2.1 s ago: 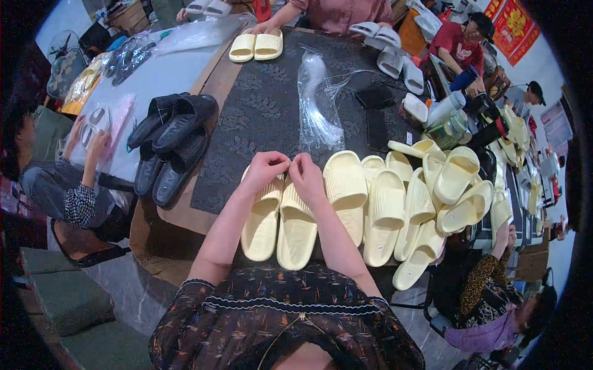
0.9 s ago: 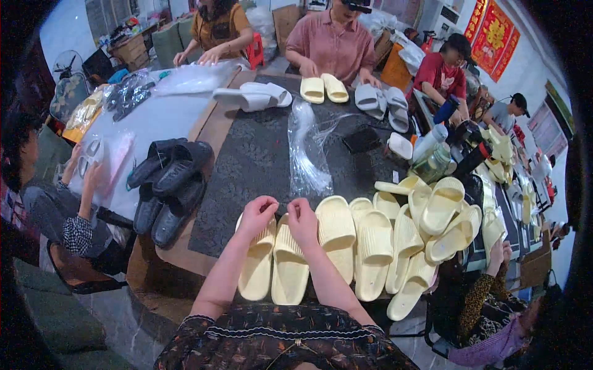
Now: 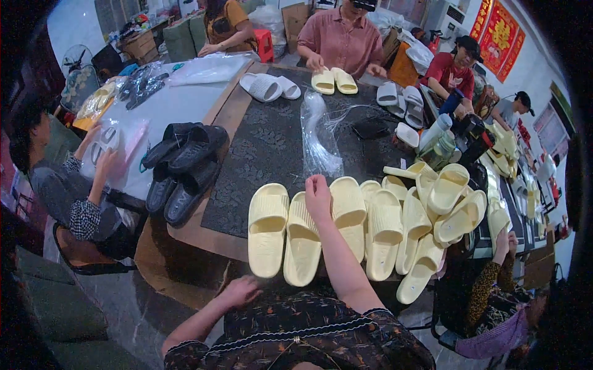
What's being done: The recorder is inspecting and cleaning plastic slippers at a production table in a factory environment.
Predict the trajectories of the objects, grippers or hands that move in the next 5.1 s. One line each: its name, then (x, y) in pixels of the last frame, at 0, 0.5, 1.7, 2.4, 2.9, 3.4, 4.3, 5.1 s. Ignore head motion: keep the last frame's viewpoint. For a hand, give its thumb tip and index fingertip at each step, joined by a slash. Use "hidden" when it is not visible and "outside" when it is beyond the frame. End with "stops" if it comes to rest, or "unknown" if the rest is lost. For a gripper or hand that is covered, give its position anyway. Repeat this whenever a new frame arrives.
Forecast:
left hand: (260, 295)/(257, 289) (282, 286)/(288, 274) (251, 305)/(258, 295) (289, 287)/(294, 276) (260, 299)/(264, 295) (300, 182)/(300, 171) (296, 188)/(295, 187) (293, 182)/(293, 181)

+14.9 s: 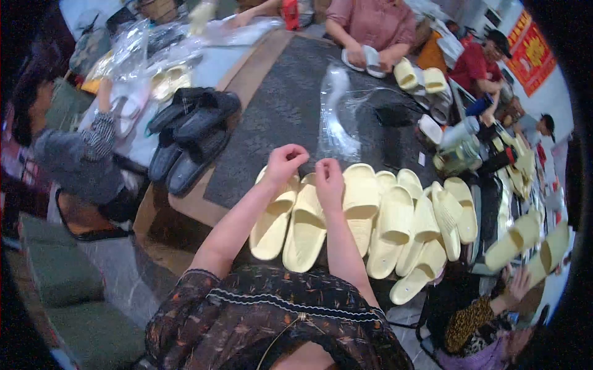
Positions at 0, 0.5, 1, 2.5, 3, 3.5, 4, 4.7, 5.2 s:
thin clear plastic tie: (312, 160) (300, 153) hidden (303, 183) (289, 190) (286, 191) (300, 201) (292, 171) (296, 171)
pale yellow slipper: (306, 225) (306, 225) (306, 216) (460, 217) stops
black slipper: (176, 107) (176, 107) (176, 114) (297, 190) (280, 186) (270, 191) (261, 185) (266, 187) (266, 187)
black slipper: (206, 115) (206, 115) (210, 117) (325, 195) (313, 209) (304, 204) (296, 203) stops
left hand: (306, 157)/(306, 155) (293, 147)/(292, 145) (216, 105)/(204, 86) (299, 181)/(295, 170) (270, 185)/(274, 165) (266, 186)/(270, 164) (284, 201)/(285, 196) (284, 172)/(283, 168) (283, 175)/(282, 173)
right hand: (319, 164)/(321, 165) (304, 198)/(312, 200) (277, 219)/(294, 218) (328, 209)/(340, 190) (313, 197)/(313, 183) (310, 191)/(304, 176) (316, 192)/(317, 188) (299, 177)/(303, 174) (305, 176)/(307, 175)

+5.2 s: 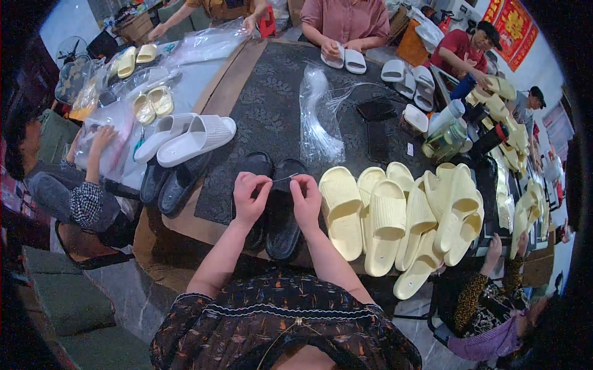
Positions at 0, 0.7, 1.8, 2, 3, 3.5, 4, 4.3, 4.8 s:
left hand: (271, 184)/(269, 182) (272, 185)/(270, 186) (282, 189)/(280, 189) stops

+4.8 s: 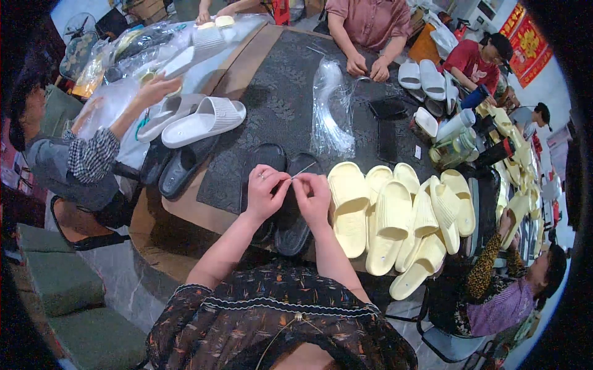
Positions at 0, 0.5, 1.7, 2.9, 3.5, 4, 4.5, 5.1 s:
thin clear plastic tie: (301, 171) (305, 173) (304, 174) (304, 173) (304, 173) (308, 175) (293, 195) hidden
left hand: (289, 180)/(287, 179) (290, 181)/(288, 179) (289, 181)/(288, 179) (289, 181)/(288, 179) (289, 180)/(288, 179) (290, 179)/(289, 177) (260, 151)/(250, 133) (210, 109)/(205, 100)
right hand: (302, 178)/(304, 177) (309, 174)/(312, 173) (308, 175)/(310, 174) (310, 175)/(310, 174) (310, 174)/(310, 174) (312, 179)/(324, 168) (282, 210)/(296, 200) (270, 193)/(289, 197)

